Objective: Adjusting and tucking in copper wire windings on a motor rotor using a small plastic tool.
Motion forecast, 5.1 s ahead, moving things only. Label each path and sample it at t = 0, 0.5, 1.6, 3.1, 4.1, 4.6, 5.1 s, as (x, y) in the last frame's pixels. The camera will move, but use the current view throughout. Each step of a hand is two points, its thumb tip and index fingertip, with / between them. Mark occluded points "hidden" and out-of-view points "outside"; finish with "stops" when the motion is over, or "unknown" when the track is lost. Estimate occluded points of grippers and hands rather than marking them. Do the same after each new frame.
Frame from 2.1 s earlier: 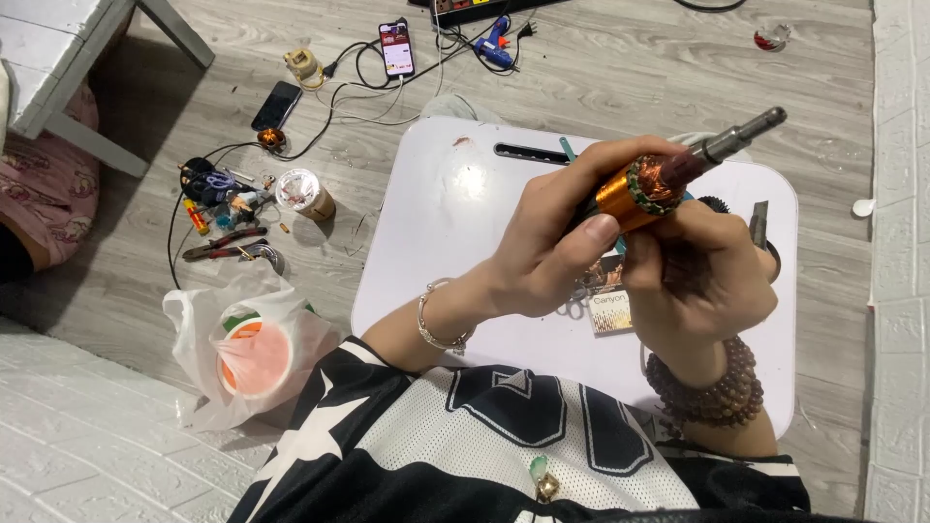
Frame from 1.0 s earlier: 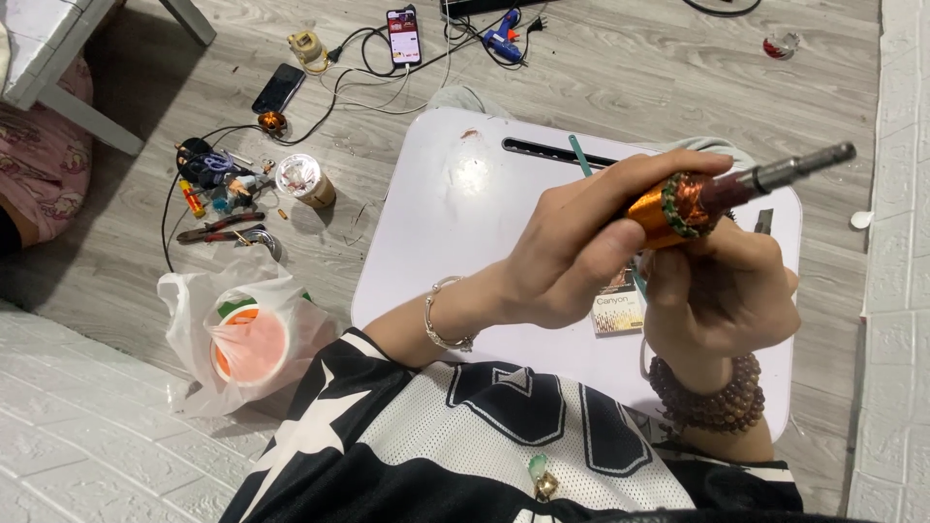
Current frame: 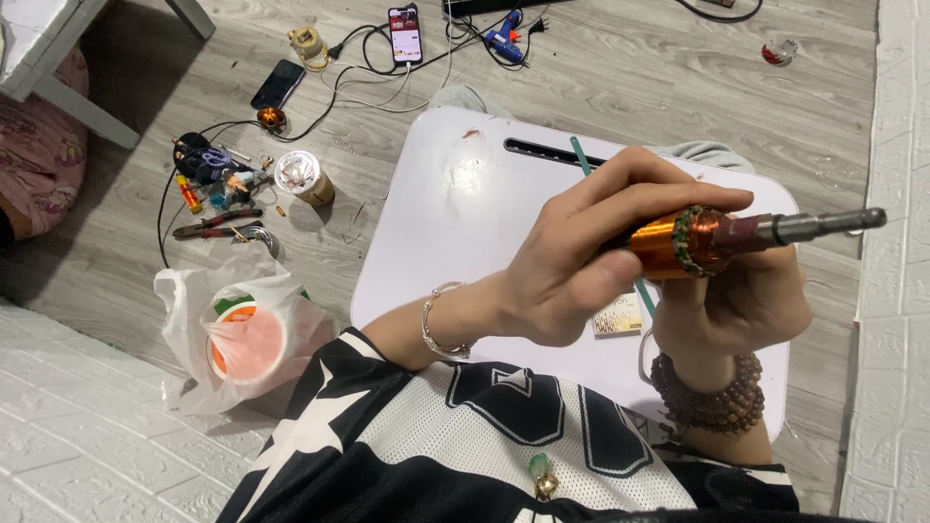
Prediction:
copper-wound motor rotor with steel shaft: (692, 243) (689, 232) (687, 197) (674, 197) (675, 207) (678, 211) (673, 204)
left hand: (635, 266)/(724, 199) (629, 234)/(698, 187) (648, 219)/(713, 152) (639, 234)/(696, 160) (644, 253)/(700, 162) stops
right hand: (686, 256)/(718, 238) (674, 254)/(703, 245) (674, 244)/(706, 234) (667, 241)/(694, 238) stops

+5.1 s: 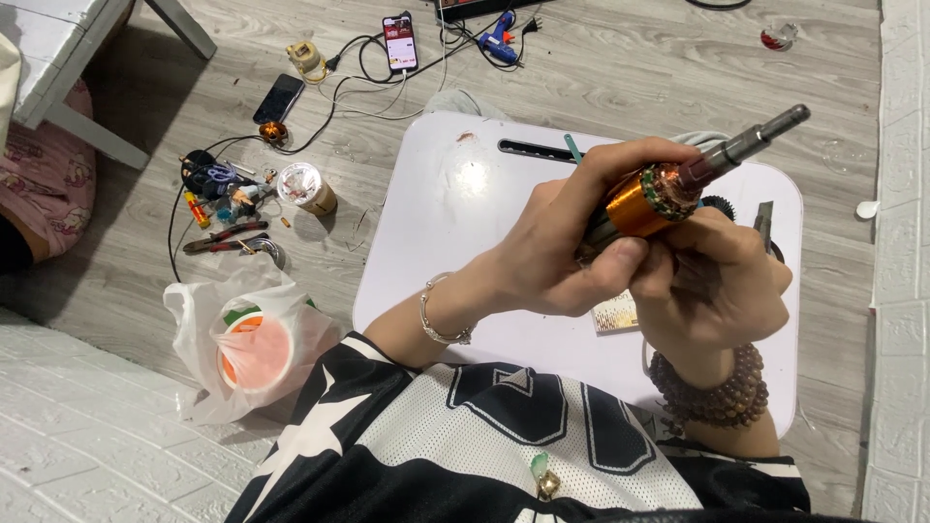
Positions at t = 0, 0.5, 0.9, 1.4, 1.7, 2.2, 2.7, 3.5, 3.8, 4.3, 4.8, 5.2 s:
left hand: (633, 253)/(673, 154) (618, 262)/(673, 152) (628, 253)/(664, 149) (631, 253)/(671, 164) (647, 246)/(674, 163) (635, 212)/(688, 133) (631, 245)/(672, 131) (620, 240)/(680, 157) (626, 240)/(675, 144) (613, 231)/(667, 153) (627, 255)/(669, 159) (631, 247)/(672, 160)
right hand: (651, 240)/(680, 235) (636, 242)/(669, 238) (643, 237)/(672, 232) (635, 244)/(668, 235) (641, 236)/(669, 235) (652, 231)/(681, 216) (660, 237)/(690, 232) (655, 235)/(681, 227) (659, 235)/(685, 232) (649, 241)/(677, 239) stops

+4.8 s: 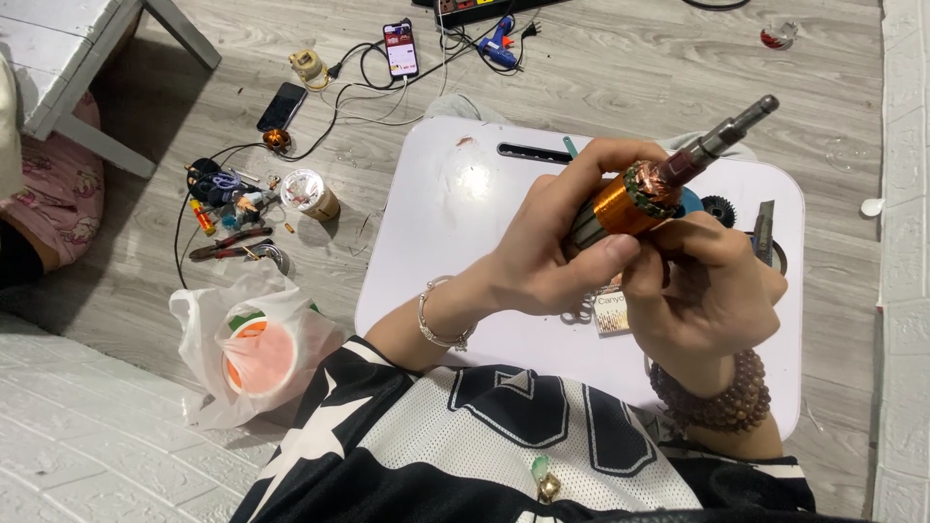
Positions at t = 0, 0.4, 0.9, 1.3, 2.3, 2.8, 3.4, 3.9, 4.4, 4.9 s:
copper-wound motor rotor with steel shaft: (642, 196) (641, 195) (642, 196) (646, 202) (646, 214) (645, 214) (677, 178) (659, 181) (652, 192) (652, 189)
left hand: (622, 253)/(662, 157) (626, 246)/(665, 158) (622, 245)/(666, 161) (617, 246)/(667, 162) (626, 261)/(670, 172) (606, 243)/(662, 170) (630, 194)/(672, 140) (626, 228)/(667, 140) (615, 250)/(664, 154) (613, 233)/(664, 153)
right hand: (635, 244)/(664, 240) (636, 240)/(666, 236) (634, 242)/(666, 239) (640, 246)/(670, 242) (642, 254)/(675, 242) (643, 254)/(671, 244) (664, 226)/(692, 231) (656, 225)/(689, 231) (649, 234)/(676, 225) (654, 227)/(677, 221)

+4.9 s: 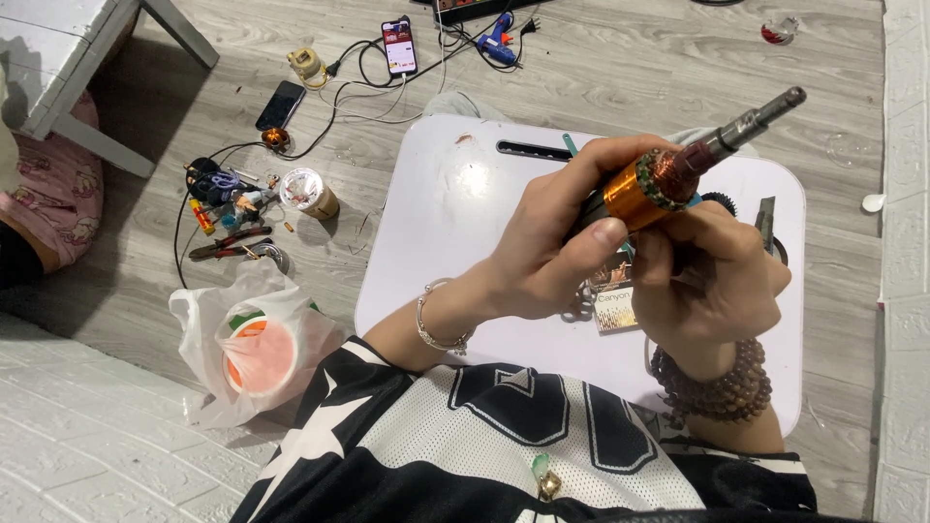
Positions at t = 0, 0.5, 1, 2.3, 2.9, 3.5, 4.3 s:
copper-wound motor rotor with steel shaft: (652, 187) (664, 187) (657, 189) (667, 191) (668, 205) (647, 200) (641, 183)
small metal ring bobbin with copper wire: (578, 304) (578, 304) (578, 304) (578, 304) (585, 321) (599, 318) (599, 318)
left hand: (613, 232)/(665, 151) (641, 241)/(680, 144) (621, 251)/(674, 145) (619, 219)/(680, 145) (617, 229)/(682, 158) (614, 259)/(666, 160) (617, 242)/(664, 138)

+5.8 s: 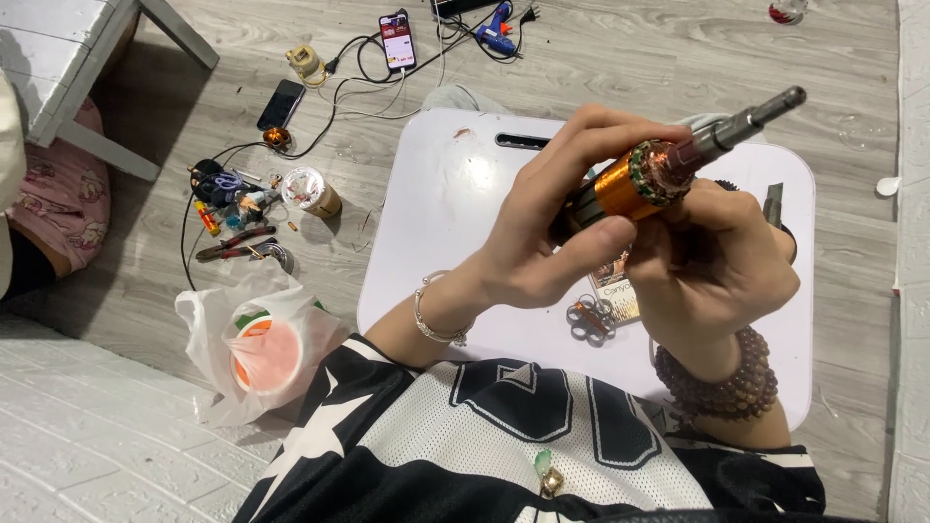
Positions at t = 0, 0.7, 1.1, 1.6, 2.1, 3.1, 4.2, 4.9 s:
copper-wound motor rotor with steel shaft: (644, 180) (653, 179) (669, 167) (644, 175) (644, 175) (644, 172) (637, 173) (646, 170)
left hand: (626, 233)/(669, 139) (620, 213)/(660, 132) (634, 216)/(670, 122) (613, 229)/(657, 126) (616, 230)/(655, 129) (627, 208)/(656, 139) (631, 216)/(661, 140) (603, 180)/(657, 129)
right hand: (637, 227)/(672, 213) (641, 241)/(668, 198) (659, 215)/(687, 189) (640, 221)/(663, 206) (641, 222)/(664, 207) (647, 221)/(669, 203) (641, 214)/(660, 195) (630, 224)/(658, 189)

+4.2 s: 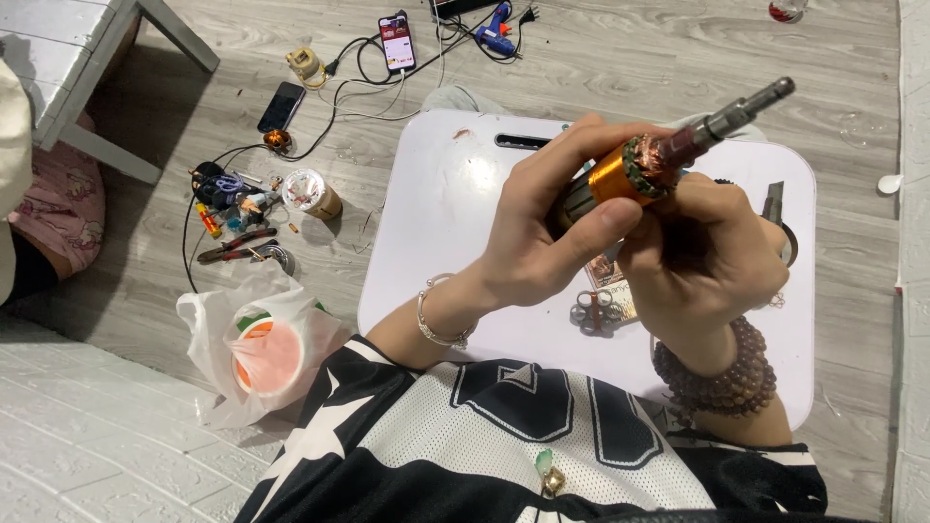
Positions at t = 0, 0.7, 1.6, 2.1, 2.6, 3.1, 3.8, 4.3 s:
copper-wound motor rotor with steel shaft: (636, 170) (645, 167) (653, 167) (635, 172) (641, 168) (630, 182) (627, 183) (622, 183)
small metal ring bobbin with copper wire: (596, 312) (596, 312) (601, 312) (562, 309) (568, 305) stops
left hand: (630, 214)/(659, 136) (601, 177)/(655, 125) (637, 207)/(655, 128) (625, 224)/(647, 132) (647, 221)/(649, 125) (605, 230)/(652, 141) (600, 247)/(649, 144) (606, 245)/(649, 149)

